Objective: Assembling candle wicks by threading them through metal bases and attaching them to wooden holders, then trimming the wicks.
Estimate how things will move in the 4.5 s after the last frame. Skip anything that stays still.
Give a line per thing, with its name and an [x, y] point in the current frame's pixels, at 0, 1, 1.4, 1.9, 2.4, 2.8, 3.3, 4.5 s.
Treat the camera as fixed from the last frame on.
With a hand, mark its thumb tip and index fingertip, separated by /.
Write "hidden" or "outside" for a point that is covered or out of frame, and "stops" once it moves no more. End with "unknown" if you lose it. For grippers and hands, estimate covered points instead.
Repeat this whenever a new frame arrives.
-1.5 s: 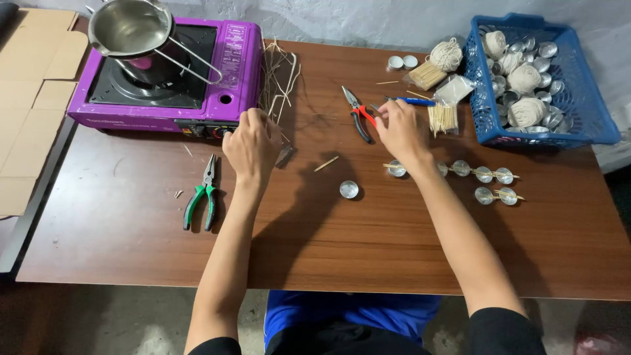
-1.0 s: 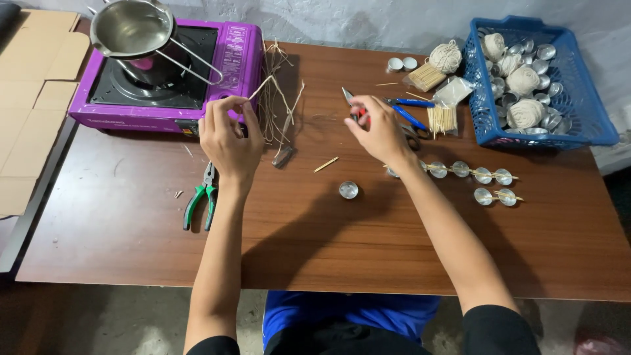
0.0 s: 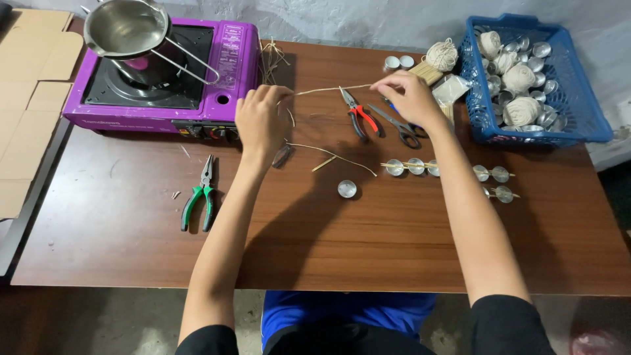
long waxed wick string: [311, 92] [318, 103] [317, 103] [318, 103] [299, 113] [305, 112] [301, 113] [302, 130]
waxed wick string: [333, 155] [338, 139] [294, 102] [288, 97] stops
left hand: [287, 100]/[288, 95] [311, 141]/[307, 132] [274, 122]/[270, 121] [279, 126]/[269, 123] [350, 106]/[358, 81] [357, 101]/[355, 97] [357, 109]/[356, 103] [364, 116]/[364, 114]
right hand: [378, 86]/[373, 85] [386, 108]/[384, 104] [395, 115]/[394, 111] [387, 111]/[386, 105] [382, 100]/[379, 97] [390, 106]/[393, 92] [405, 140]/[404, 126] [374, 154]/[369, 153]

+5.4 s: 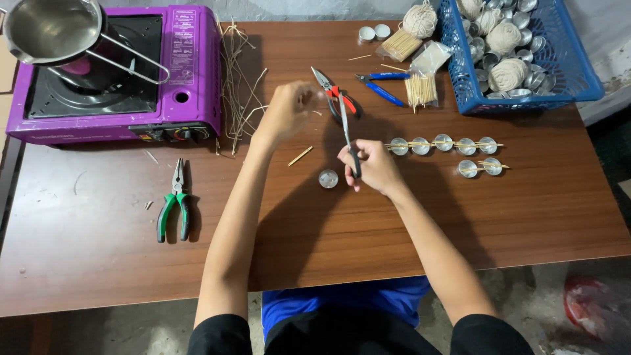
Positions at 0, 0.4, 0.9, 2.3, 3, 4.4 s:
long waxed wick string: [258, 108] [252, 81] [281, 68] [266, 79] stops
black-handled scissors: [349, 143] [388, 105] [380, 104] [379, 111] stops
wooden stick wick holder: [301, 156] [301, 156] [301, 156] [310, 143] [327, 151] [336, 156]
short wick piece: [317, 112] [317, 112] [317, 112] [336, 158] hidden hidden
left hand: [320, 101]/[325, 99] [307, 54]/[309, 55] [270, 72]/[275, 61] [312, 142]/[313, 137] [317, 144]/[318, 150] [330, 159]/[330, 160]
right hand: [340, 155]/[339, 158] [394, 125]/[400, 101] [391, 121]/[397, 117] [339, 164]/[337, 152] [337, 156]/[336, 151] [346, 152]/[341, 153]

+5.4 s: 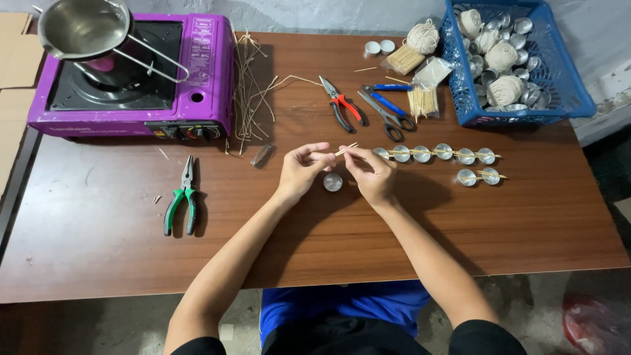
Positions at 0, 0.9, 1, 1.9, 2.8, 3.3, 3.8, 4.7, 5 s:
wooden stick wick holder: [345, 150] [343, 158] [338, 162] [334, 162] [334, 164] [334, 164] [334, 157] [343, 172] [344, 167]
left hand: [336, 159]/[328, 146] [331, 163]/[326, 150] [332, 163]/[326, 149] [329, 164]/[322, 151] [329, 166]/[324, 153] [328, 166]/[323, 156] [330, 156]/[322, 141] [340, 186]/[335, 173] [333, 181]/[333, 172]
right hand: [343, 151]/[342, 149] [339, 159]/[339, 143] [340, 162]/[336, 158] [338, 161]/[335, 159] [338, 164]/[335, 164] [337, 164]/[332, 162] [336, 160]/[333, 157] [346, 166]/[345, 166] [345, 170]/[344, 165]

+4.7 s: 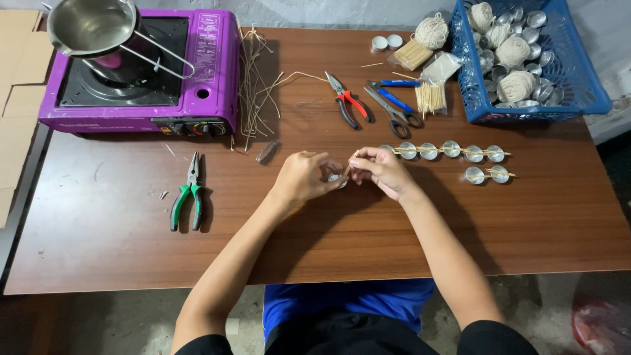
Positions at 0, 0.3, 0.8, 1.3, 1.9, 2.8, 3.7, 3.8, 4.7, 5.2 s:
wooden stick wick holder: [348, 169] [349, 163] [342, 171] [338, 178] [337, 177] [336, 177] [364, 173] [385, 173] [450, 172] [452, 171]
metal tealight cup: [337, 180] [337, 180] [337, 180] [337, 180] [337, 180] [337, 180] [369, 174] [390, 174] [454, 172] [457, 172]
left hand: [345, 182]/[340, 169] [338, 178]/[338, 168] [332, 176]/[334, 170] [327, 182]/[328, 173] [325, 183]/[326, 174] [322, 192]/[322, 174] [323, 199]/[317, 173] [323, 198]/[319, 172] stops
right hand: [351, 163]/[350, 162] [350, 166]/[349, 162] [351, 171]/[348, 166] [350, 179]/[347, 175] [350, 180]/[346, 176] [351, 182]/[348, 173] [369, 189]/[367, 166] [390, 189]/[388, 167] [450, 186]/[454, 166] [453, 188]/[457, 167]

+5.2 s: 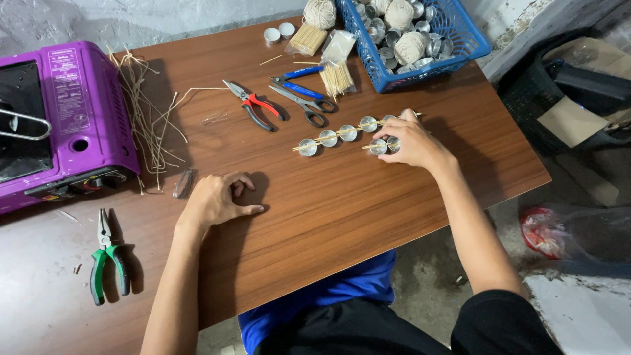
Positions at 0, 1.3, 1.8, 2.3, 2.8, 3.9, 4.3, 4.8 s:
metal tealight cup: hidden hidden [443, 58] [453, 47] [449, 36] [255, 192] stops
left hand: [260, 212]/[249, 191] [265, 139]/[256, 157] [266, 140]/[256, 159] [267, 141]/[257, 159] [267, 140]/[257, 158] [218, 150]/[208, 146] [210, 130]/[197, 107] [212, 133]/[208, 130]
right hand: [380, 163]/[378, 142] [441, 63]/[462, 54] [439, 61]/[448, 58] [452, 42]/[455, 41] [448, 33]/[453, 26] [262, 204]/[253, 167] [263, 210]/[254, 170] [266, 186]/[261, 167]

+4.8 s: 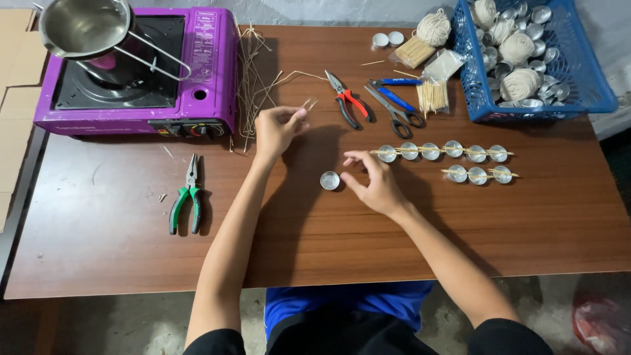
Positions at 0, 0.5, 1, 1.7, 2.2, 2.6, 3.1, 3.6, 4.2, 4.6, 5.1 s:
thin wire strands: [309, 106] [322, 121] [324, 129] [328, 138] stops
left hand: [308, 113]/[305, 109] [326, 131]/[324, 125] [321, 132]/[323, 124] stops
right hand: [342, 175]/[344, 156] [326, 128]/[326, 120] [330, 135]/[326, 126] [332, 136]/[333, 124] [332, 137]/[332, 129] [331, 141]/[331, 132] [330, 143]/[330, 138] [332, 144]/[330, 143] [334, 140]/[333, 137] stops

